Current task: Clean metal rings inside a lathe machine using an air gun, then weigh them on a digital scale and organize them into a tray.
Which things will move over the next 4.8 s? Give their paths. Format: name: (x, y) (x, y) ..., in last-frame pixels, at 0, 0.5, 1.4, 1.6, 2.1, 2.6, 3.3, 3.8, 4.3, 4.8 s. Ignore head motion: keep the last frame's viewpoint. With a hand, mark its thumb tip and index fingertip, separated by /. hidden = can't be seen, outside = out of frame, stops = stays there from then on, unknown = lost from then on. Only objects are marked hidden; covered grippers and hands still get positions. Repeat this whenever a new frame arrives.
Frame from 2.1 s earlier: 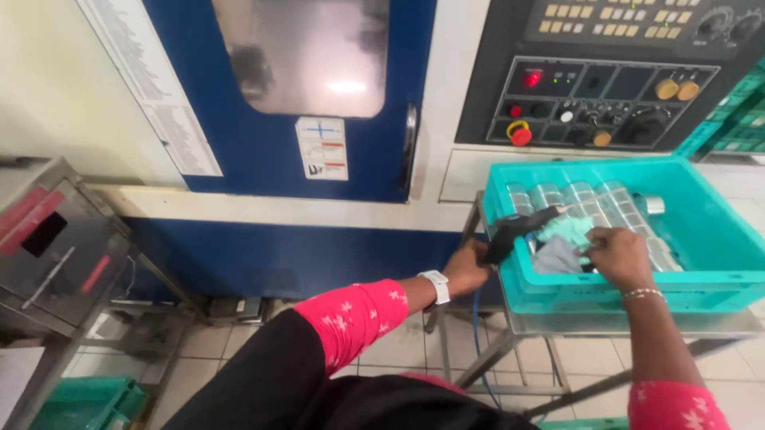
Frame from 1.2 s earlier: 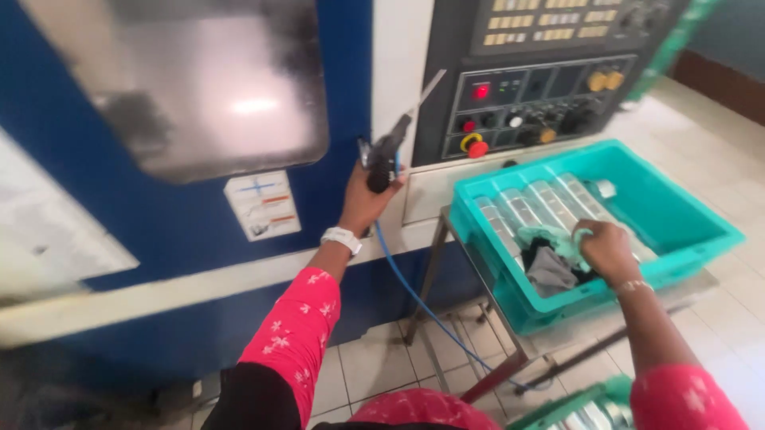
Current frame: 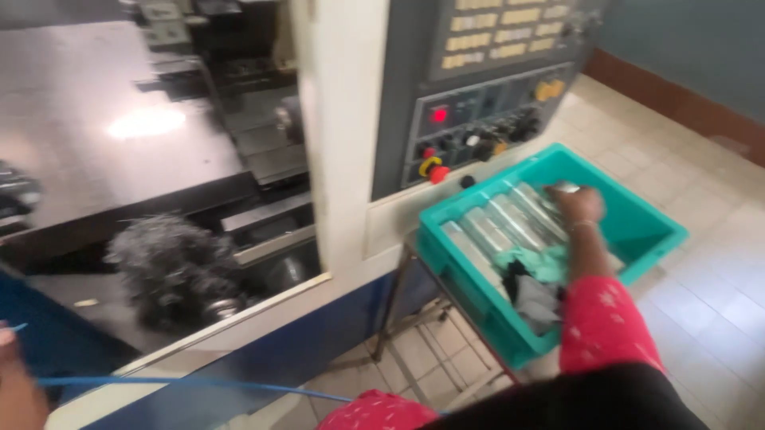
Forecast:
black air gun with blue hose: outside outside outside outside outside (30, 185) (31, 216) outside outside outside
blue sliding lathe door with window: (42, 334) outside outside stops
shiny metal ring: (567, 189) (253, 225) (72, 183) (2, 171) outside (103, 206) (69, 188) (23, 184) (12, 186) (10, 181)
left hand: (19, 336)/(29, 358) outside (25, 267)/outside (14, 269)/outside outside (34, 229)/(18, 219) (33, 251)/(20, 244) outside outside outside
right hand: (547, 188)/(569, 194) (313, 204)/(283, 229) (57, 163)/(61, 178) outside outside (106, 188)/(113, 206) (78, 170)/(85, 184) (29, 168)/(47, 181) (23, 179)/(42, 189) (21, 179)/(47, 190)

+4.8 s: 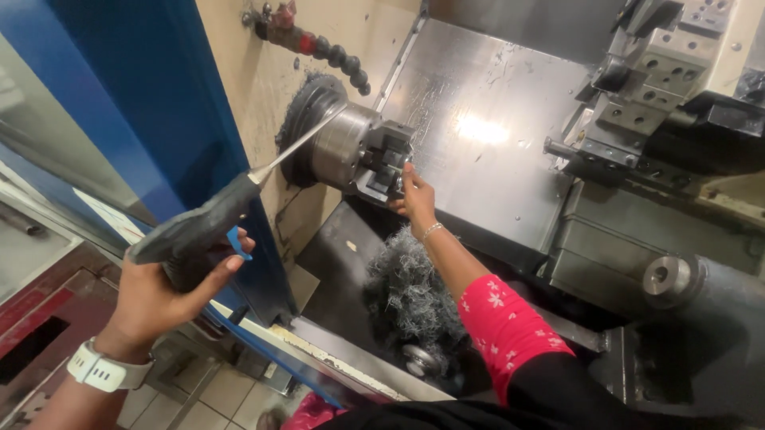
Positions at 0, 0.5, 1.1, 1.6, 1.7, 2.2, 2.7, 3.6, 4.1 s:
black air gun with blue hose: (201, 229) (236, 246) (385, 269) (380, 281) (379, 284) (374, 298) (270, 329) (313, 290) outside
blue sliding lathe door with window: (108, 155) (108, 155) (108, 155) (108, 155) (108, 155) (108, 155) (108, 155) (268, 231) (371, 301)
shiny metal ring: hidden hidden (430, 282) (478, 378) (481, 382) (471, 298) (386, 270) outside outside
tangled clump of metal shavings: (412, 290) (412, 290) (412, 290) (420, 307) (421, 311) (426, 311) (426, 311) (426, 311) hidden
left hand: (237, 265)/(231, 223) (259, 278)/(259, 245) (377, 294)/(376, 260) (424, 334)/(421, 335) (421, 338)/(420, 338) (383, 319)/(380, 296) (268, 353)/(267, 339) (332, 334)/(302, 294) outside
right hand: (405, 164)/(407, 173) (410, 163)/(404, 167) (448, 262)/(434, 267) (500, 391)/(502, 374) (500, 395)/(501, 381) (467, 295)/(471, 301) (399, 259)/(401, 265) outside outside

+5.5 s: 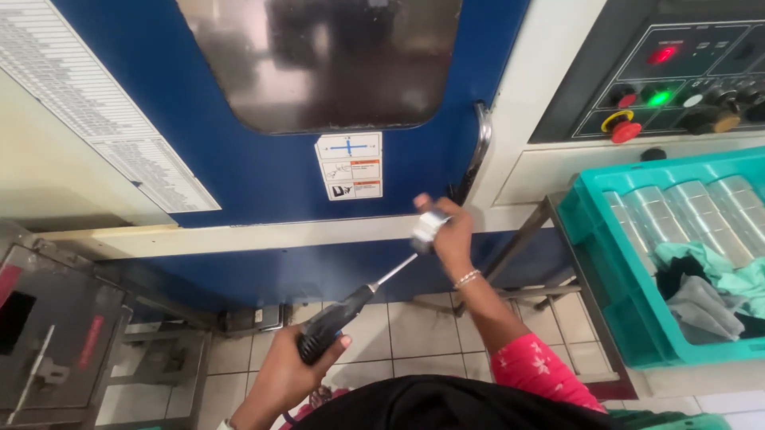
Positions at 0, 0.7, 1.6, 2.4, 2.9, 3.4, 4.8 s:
black air gun with blue hose: (335, 322) (362, 334) (335, 332) (304, 311) (256, 303) (267, 303) (653, 243)
shiny metal ring: (429, 228) (425, 231) (429, 238) (406, 240) (381, 222) (374, 232) (512, 345)
left hand: (348, 341)/(321, 352) (369, 344)/(354, 326) (349, 347)/(330, 331) (313, 333)/(283, 337) (276, 319)/(258, 326) (283, 320)/(260, 324) (659, 268)/(654, 230)
right hand: (425, 202)/(431, 219) (424, 221)/(421, 216) (426, 229)/(415, 215) (402, 229)/(399, 215) (361, 199)/(371, 212) (358, 213)/(373, 217) (535, 334)/(512, 333)

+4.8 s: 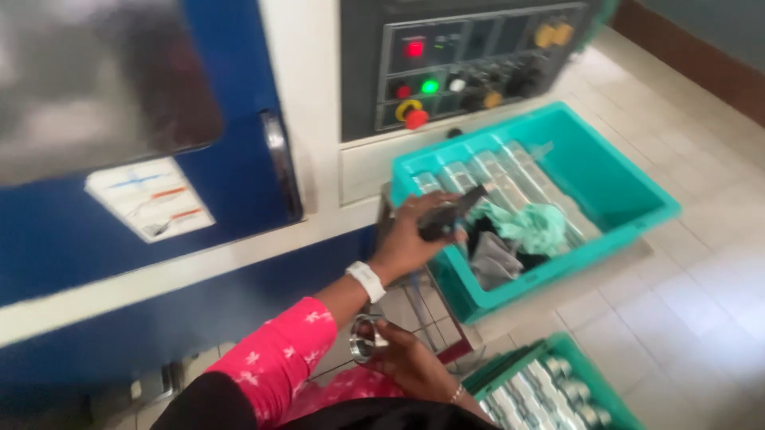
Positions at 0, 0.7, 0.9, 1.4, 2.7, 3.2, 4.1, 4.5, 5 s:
shiny metal ring: (367, 339) outside outside hidden hidden hidden hidden hidden hidden
left hand: (456, 236)/(448, 203) outside unknown
right hand: (384, 322)/(367, 327) outside outside unknown

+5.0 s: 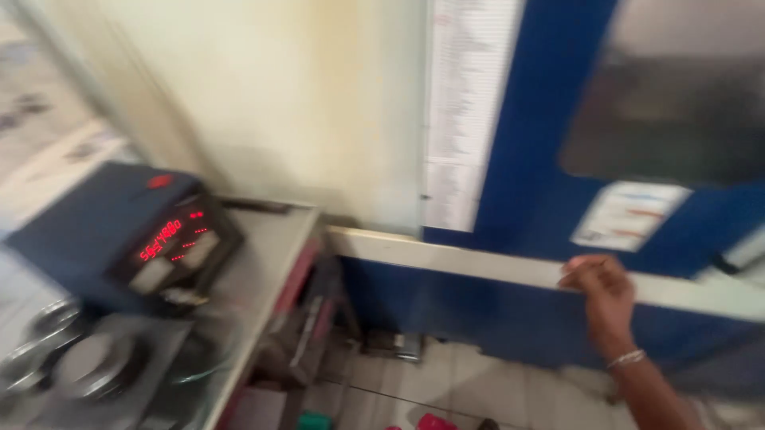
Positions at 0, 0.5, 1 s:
right hand: (580, 266)/(576, 265) outside outside

